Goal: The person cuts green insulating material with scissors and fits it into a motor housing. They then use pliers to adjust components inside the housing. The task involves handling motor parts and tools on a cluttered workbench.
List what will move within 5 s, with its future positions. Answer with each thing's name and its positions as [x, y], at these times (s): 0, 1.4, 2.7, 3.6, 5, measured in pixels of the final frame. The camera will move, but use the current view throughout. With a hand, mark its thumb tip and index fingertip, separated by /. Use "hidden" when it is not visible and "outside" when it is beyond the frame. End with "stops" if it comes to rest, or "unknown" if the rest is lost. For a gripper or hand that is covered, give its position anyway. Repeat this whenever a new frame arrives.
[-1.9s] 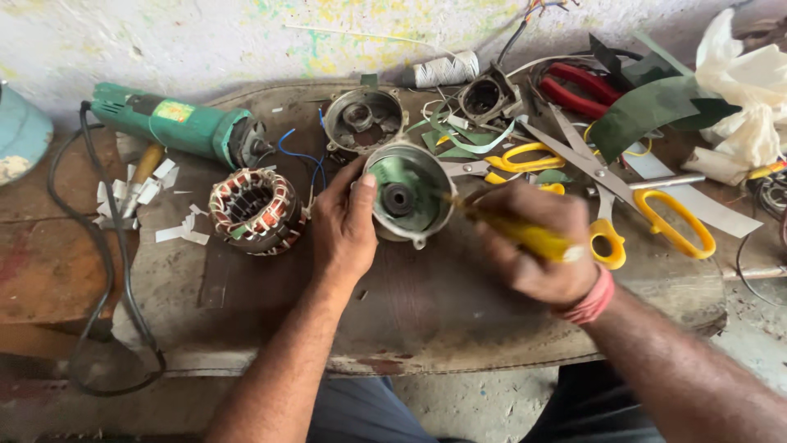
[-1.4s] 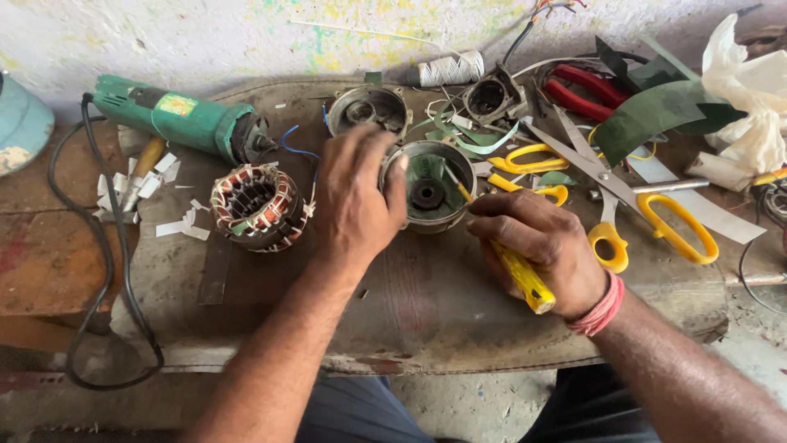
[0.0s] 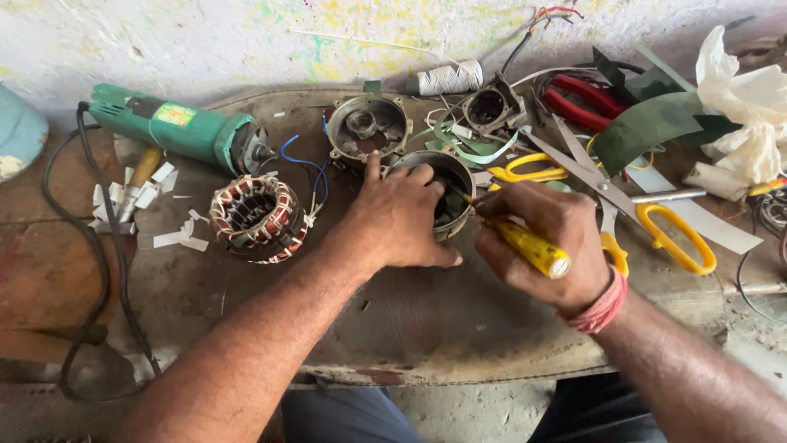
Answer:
round metal motor housing with green lining: [435, 193] [428, 192] [415, 193] [425, 212] [413, 196]
yellow screwdriver: [514, 236] [517, 224] [575, 209] [546, 203] [546, 203]
left hand: [452, 264]/[430, 192] [434, 277]/[409, 197] [393, 194]/[364, 199] [418, 187]/[421, 154] [387, 172]/[368, 123]
right hand: [486, 229]/[487, 209] [494, 231]/[484, 203] [567, 212]/[553, 186] [457, 263]/[435, 231] [471, 222]/[483, 205]

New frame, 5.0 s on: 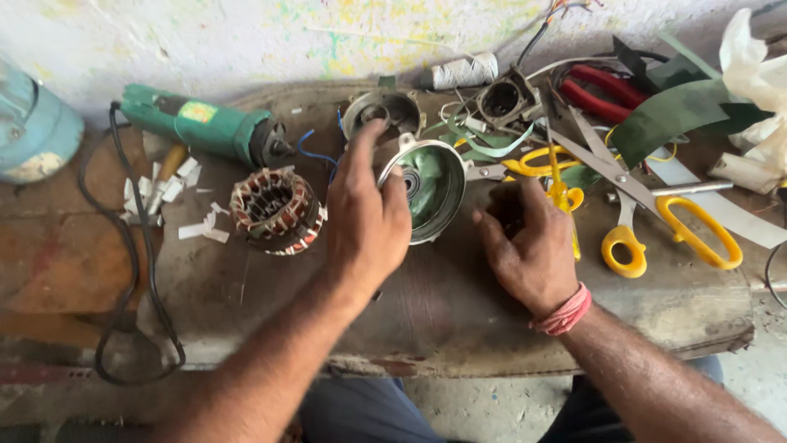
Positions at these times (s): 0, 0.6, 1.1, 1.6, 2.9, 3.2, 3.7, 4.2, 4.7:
round metal motor housing with green lining: [421, 188] [412, 189] [414, 186] [447, 195] [435, 200] [428, 196] [427, 194] [420, 190] [416, 192]
yellow screwdriver: [559, 194] [559, 194] [559, 194] [559, 194] [559, 194] [559, 194] [559, 194] [555, 197] [589, 203]
small worn metal label plate: hidden [434, 208] hidden hidden [454, 179] [449, 173] [446, 165] [435, 156] [429, 156]
left hand: [395, 165]/[376, 117] [366, 177]/[398, 163] [363, 175]/[370, 153] [415, 220]/[387, 160] [437, 218]/[433, 148] [434, 209]/[421, 139] [427, 197]/[431, 141] [417, 190]/[412, 143] [420, 184]/[406, 138]
right hand: [479, 215]/[491, 198] [468, 256]/[462, 190] [467, 264]/[470, 184] [479, 226]/[489, 191] [488, 173]/[483, 136] [453, 228]/[465, 167] [441, 235]/[455, 158] [530, 193]/[552, 165] [573, 204]/[555, 167]

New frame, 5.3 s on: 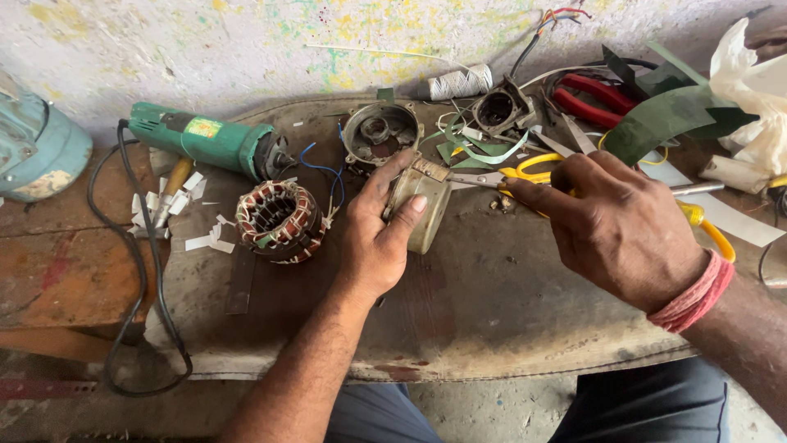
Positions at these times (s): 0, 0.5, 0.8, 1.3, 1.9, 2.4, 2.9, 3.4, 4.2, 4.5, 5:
yellow screwdriver: [603, 197] [607, 186] [584, 224] [600, 201] [567, 196] [591, 205] [571, 220] [567, 215] [567, 207] [549, 224] [567, 225]
left hand: [422, 199]/[410, 155] [421, 200]/[409, 157] [418, 200]/[406, 157] [419, 202]/[407, 156] [421, 196]/[402, 153] [419, 192]/[401, 153] [417, 191]/[402, 155] [417, 190]/[403, 157] [407, 180]/[404, 155] [410, 177]/[403, 152] [409, 187]/[402, 158]
right hand: [560, 205]/[508, 183] [557, 199]/[508, 179] [540, 226]/[499, 199] [550, 201]/[506, 183] [529, 181]/[508, 164] [533, 206]/[492, 183] [515, 222]/[491, 196] [507, 205]/[488, 187] [502, 205]/[485, 188] [492, 201]/[485, 202] [523, 208]/[513, 199]

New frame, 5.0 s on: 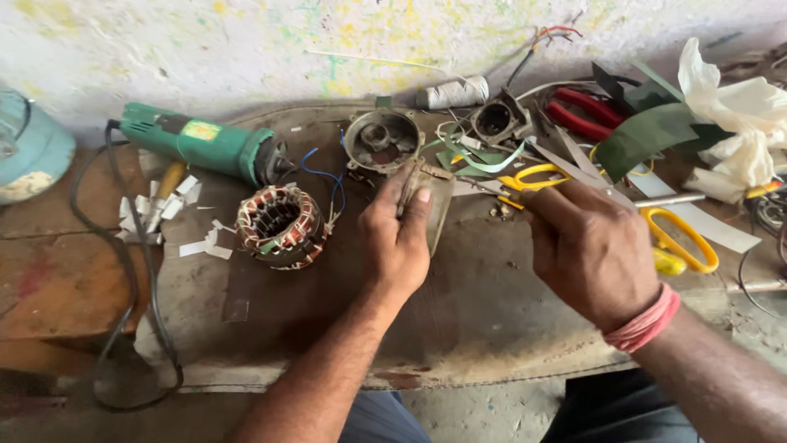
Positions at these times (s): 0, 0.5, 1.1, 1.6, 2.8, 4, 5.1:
round metal motor housing with green lining: [428, 207] [429, 210] [428, 207] [432, 207] [428, 230] [429, 218] [427, 221]
yellow screwdriver: [584, 229] [580, 219] [528, 216] [525, 200] [563, 190] stops
red-handled pliers: [588, 113] [588, 113] [588, 113] [588, 113] [588, 113] [588, 113] [620, 120]
small worn metal label plate: [435, 171] [438, 174] hidden hidden hidden [456, 165] [452, 162]
curved green insulating sheet: [647, 137] [647, 137] [647, 137] [647, 137] [647, 137] [696, 91] hidden
white plastic bag: [738, 117] [738, 117] [738, 117] [738, 117] [738, 117] [758, 66] [740, 121]
left hand: [426, 192]/[418, 164] [426, 192]/[418, 166] [420, 186]/[412, 161] [419, 188]/[414, 164] [420, 192]/[425, 198] [414, 199]/[414, 214] [421, 216]/[401, 163]
right hand: [538, 213]/[529, 205] [514, 205]/[505, 201] [494, 198]/[494, 197] [486, 190]/[486, 186] [445, 207]/[462, 178] [618, 139]/[643, 122] [617, 102]/[656, 68]

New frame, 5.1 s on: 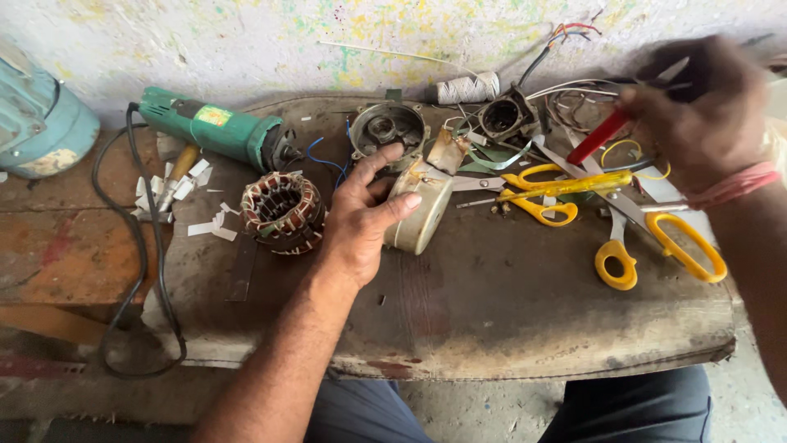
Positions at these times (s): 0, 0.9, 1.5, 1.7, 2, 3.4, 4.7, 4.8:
red-handled pliers: [625, 116] [613, 81] [510, 161] [498, 166] [504, 167] [490, 166] stops
small worn metal label plate: [448, 150] [437, 142] stops
left hand: [413, 202]/[398, 150] [426, 190]/[418, 160] [422, 195]/[412, 160] [421, 197]/[411, 161] [420, 198]/[411, 161] [418, 194]/[425, 184] [446, 189]/[434, 180] [445, 187]/[434, 180]
right hand: [623, 97]/[665, 62] [587, 76]/[589, 71] [525, 182]/[505, 159] [530, 194]/[503, 158] [525, 193]/[511, 169] [542, 192]/[515, 160] stops

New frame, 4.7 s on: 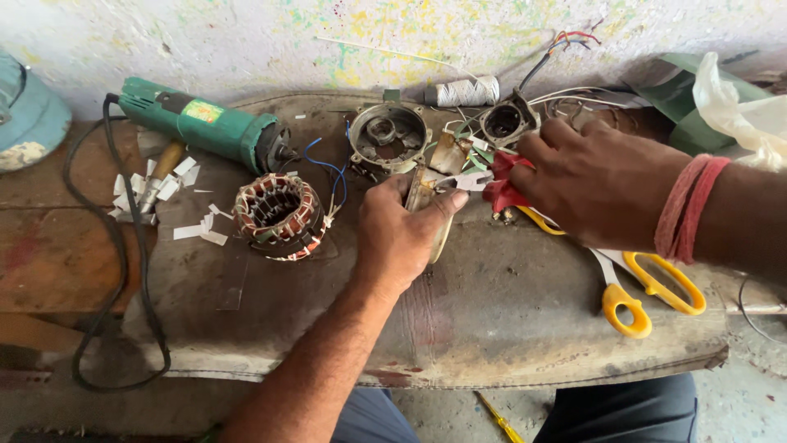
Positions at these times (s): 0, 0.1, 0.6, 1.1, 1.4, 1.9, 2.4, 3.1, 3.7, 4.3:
red-handled pliers: [514, 182] [511, 183] [510, 186] [517, 194] [519, 193] [519, 192] [512, 193] [512, 201] [545, 228] [619, 234]
small worn metal label plate: [448, 154] [446, 154] [445, 151] [448, 161] [452, 158] [454, 160] [451, 160] [453, 159] [458, 167] hidden
left hand: [459, 199]/[443, 188] [458, 198]/[444, 189] [454, 193]/[442, 187] [461, 208]/[449, 194] [464, 206]/[447, 191] [464, 208]/[452, 191] [463, 208]/[452, 192] [462, 208]/[450, 196] [461, 230]/[449, 209] [432, 188]/[394, 165]
right hand: [545, 204]/[523, 166] [548, 206]/[523, 169] [542, 214]/[512, 183] [548, 217]/[524, 179] [553, 220]/[536, 183] [550, 214]/[528, 170] [548, 221]/[529, 180] [547, 226]/[545, 191] [562, 264]/[545, 237] [622, 271]/[623, 199]

